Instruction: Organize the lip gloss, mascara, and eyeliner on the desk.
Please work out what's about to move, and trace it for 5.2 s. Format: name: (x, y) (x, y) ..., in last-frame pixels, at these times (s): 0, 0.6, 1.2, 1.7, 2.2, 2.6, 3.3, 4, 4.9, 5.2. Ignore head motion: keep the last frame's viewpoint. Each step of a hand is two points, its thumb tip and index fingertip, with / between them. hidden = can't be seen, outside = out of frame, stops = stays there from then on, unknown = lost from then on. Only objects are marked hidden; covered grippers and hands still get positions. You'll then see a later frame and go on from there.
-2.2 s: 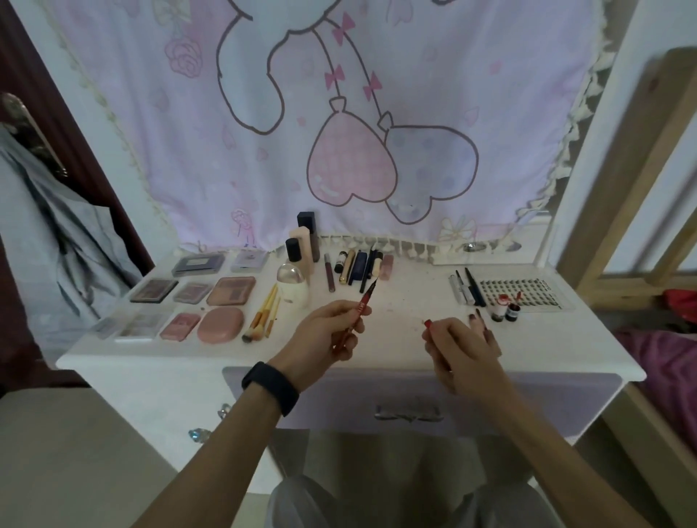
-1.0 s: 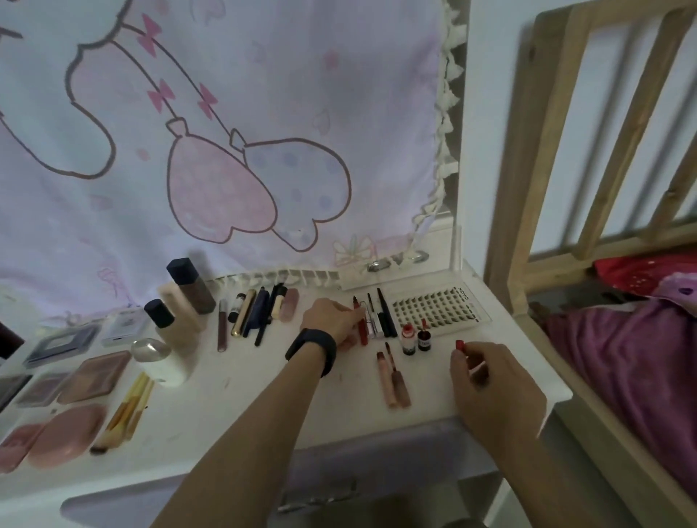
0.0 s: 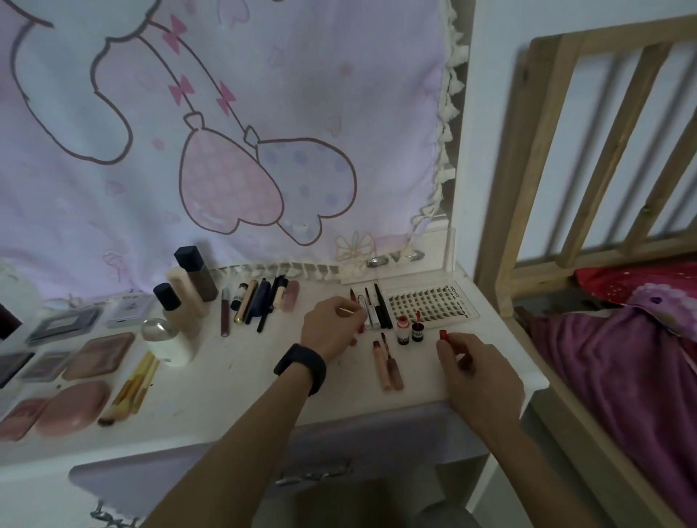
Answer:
small red eyeliner cap: (443, 336) (370, 364) (335, 333) (348, 319) stops
slim pink-handled lip gloss wand: (392, 366) (392, 366) (392, 366) (392, 366) (410, 348) (405, 360) (378, 379) (382, 376) (399, 369) (400, 370)
left hand: (364, 309)/(361, 310) (369, 370)/(371, 366) (331, 322)/(330, 324) (350, 305)/(344, 318) (348, 311)/(344, 321) (349, 331)/(344, 328) (372, 379)/(376, 366) (367, 387)/(373, 366) (393, 383)/(393, 365) (395, 384)/(392, 367)
right hand: (443, 343)/(442, 340) (376, 389)/(373, 371) (421, 374)/(423, 372) (430, 366)/(437, 337) (429, 361)/(430, 362) (421, 369)/(424, 360) (385, 392)/(385, 373) (379, 394)/(385, 375) (404, 384)/(405, 369) (404, 385)/(405, 370)

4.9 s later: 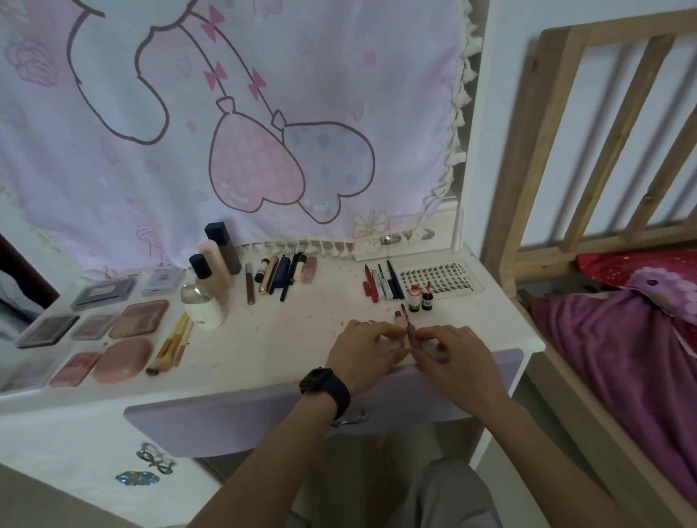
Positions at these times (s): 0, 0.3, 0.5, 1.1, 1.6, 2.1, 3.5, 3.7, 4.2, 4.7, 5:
chunky frosted pink lip gloss bottle: (308, 273) (308, 273) (308, 273) hidden hidden (300, 289) (308, 317) stops
frosted pink cap with applicator: (311, 261) (311, 261) (311, 261) hidden hidden (320, 303) (328, 315) (329, 315) (326, 315) stops
left hand: (405, 343)/(405, 329) (407, 344)/(404, 330) (404, 343)/(403, 330) (324, 283)/(317, 259) (325, 283)/(312, 283) (304, 287)/(298, 269) (302, 310)/(308, 313) (302, 310)/(309, 313) (297, 310)/(307, 312) stops
right hand: (415, 344)/(415, 332) (415, 344)/(415, 333) (415, 347)/(415, 333) (457, 333)/(459, 319) (458, 331)/(459, 316) (452, 324)/(452, 315) (328, 306)/(321, 310) (328, 311)/(323, 305) (325, 304)/(323, 309) (321, 304)/(317, 310) (318, 304)/(317, 301)

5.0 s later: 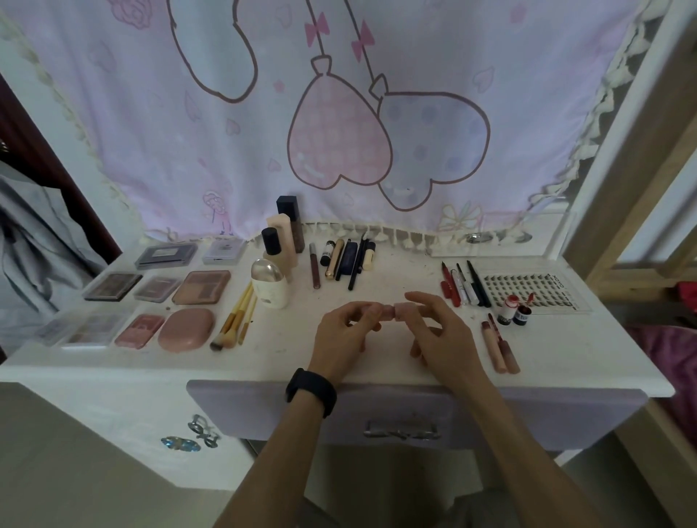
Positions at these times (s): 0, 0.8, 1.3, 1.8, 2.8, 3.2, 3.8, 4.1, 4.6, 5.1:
left hand: (374, 303)/(383, 307) (376, 303)/(382, 308) (371, 301)/(380, 307) (391, 316)/(386, 307) (381, 305)/(385, 314) (378, 306)/(385, 316) (378, 306)/(385, 317) (377, 303)/(388, 321) (377, 301)/(389, 318) (380, 296)/(382, 336)

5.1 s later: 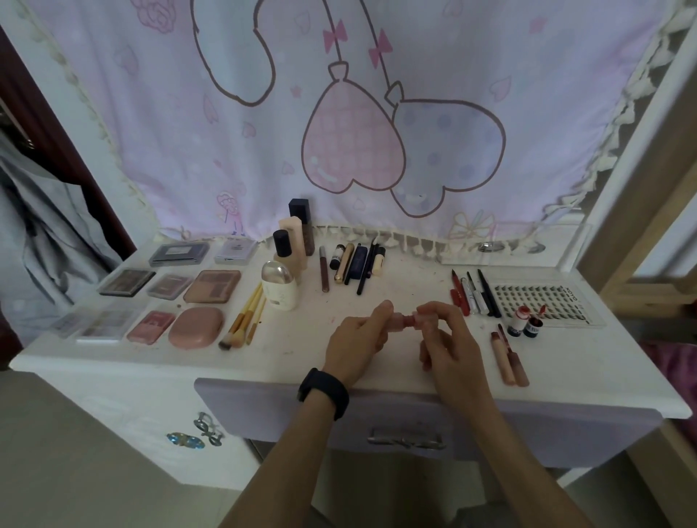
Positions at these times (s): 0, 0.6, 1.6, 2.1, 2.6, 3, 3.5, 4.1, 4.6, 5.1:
chunky frosted pink lip gloss bottle: (396, 322) (383, 316) (363, 305) (366, 294) (442, 316) (532, 339) stops
frosted pink cap with applicator: (425, 321) (410, 313) (421, 287) (449, 299) (609, 386) (608, 359) (558, 346) (552, 344) stops
left hand: (389, 303)/(389, 343) (372, 296)/(390, 318) (350, 290)/(376, 304) (367, 286)/(376, 298) (475, 325)/(461, 317) (549, 347)/(537, 341) (543, 349)/(523, 334) (543, 348)/(524, 340) (541, 353)/(527, 336) (429, 326)/(425, 304)
right hand: (426, 316)/(417, 312) (407, 306)/(405, 311) (426, 280)/(415, 280) (444, 298)/(435, 293) (598, 387)/(591, 367) (593, 359)/(599, 352) (553, 345)/(546, 335) (551, 341)/(545, 328) (551, 345)/(548, 333) (534, 392)/(532, 371)

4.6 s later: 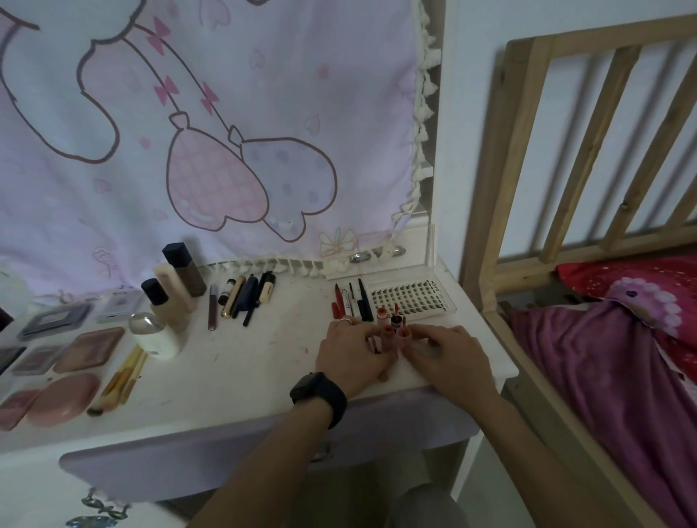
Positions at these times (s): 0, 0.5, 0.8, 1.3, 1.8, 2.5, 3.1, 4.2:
cream lip gloss tube: (266, 292) (266, 292) (266, 292) (266, 292) (271, 324) (268, 367) (269, 365) (266, 354)
black cap with lip applicator: (270, 278) (270, 278) (270, 278) (270, 278) (283, 315) (286, 362) (286, 361) (287, 352)
left hand: (396, 347)/(388, 333) (296, 345)/(293, 324) (256, 366)/(258, 352) (272, 304)/(270, 282) (262, 325)/(266, 307) (263, 372)/(270, 355) (256, 354)/(265, 370) (250, 351)/(258, 345)
right hand: (404, 337)/(406, 327) (384, 385)/(383, 366) (299, 376)/(298, 363) (290, 359)/(295, 341) (289, 358)/(295, 341) (268, 348)/(288, 374) (273, 355)/(283, 374) (280, 349)/(285, 331)

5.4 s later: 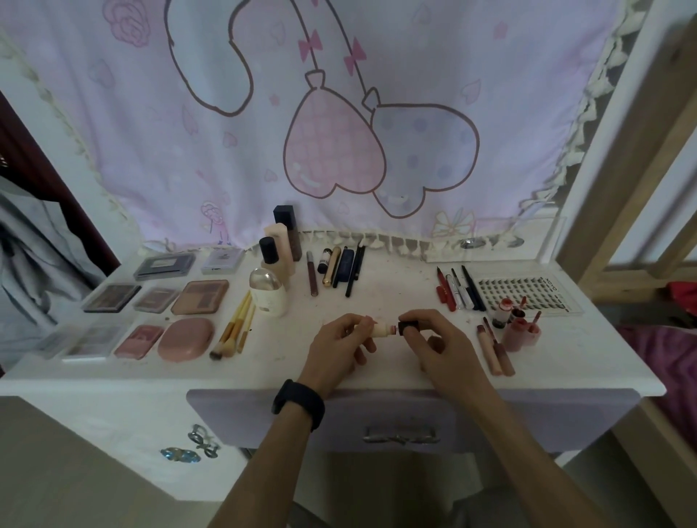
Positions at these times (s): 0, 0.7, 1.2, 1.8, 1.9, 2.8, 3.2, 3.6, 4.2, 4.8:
cream lip gloss tube: (380, 330) (388, 328) (391, 339) (395, 320) (395, 313) (531, 348) (525, 351) stops
black cap with lip applicator: (407, 328) (413, 320) (436, 323) (480, 330) (503, 333) (575, 353) (546, 354) stops
left hand: (365, 317)/(375, 324) (383, 330)/(391, 324) (382, 337)/(394, 331) (386, 322)/(398, 318) (389, 317)/(398, 313) (539, 350)/(519, 342) (534, 356)/(510, 354) (533, 358)/(506, 360) (484, 350)/(473, 339) (344, 327)/(342, 317)
right hand: (407, 328)/(400, 318) (409, 318)/(401, 318) (433, 327)/(422, 318) (477, 342)/(479, 321) (501, 350)/(506, 327) (561, 359)/(575, 353) (544, 358)/(549, 351) (537, 357)/(541, 351) (556, 391)/(562, 371) (389, 338)/(391, 318)

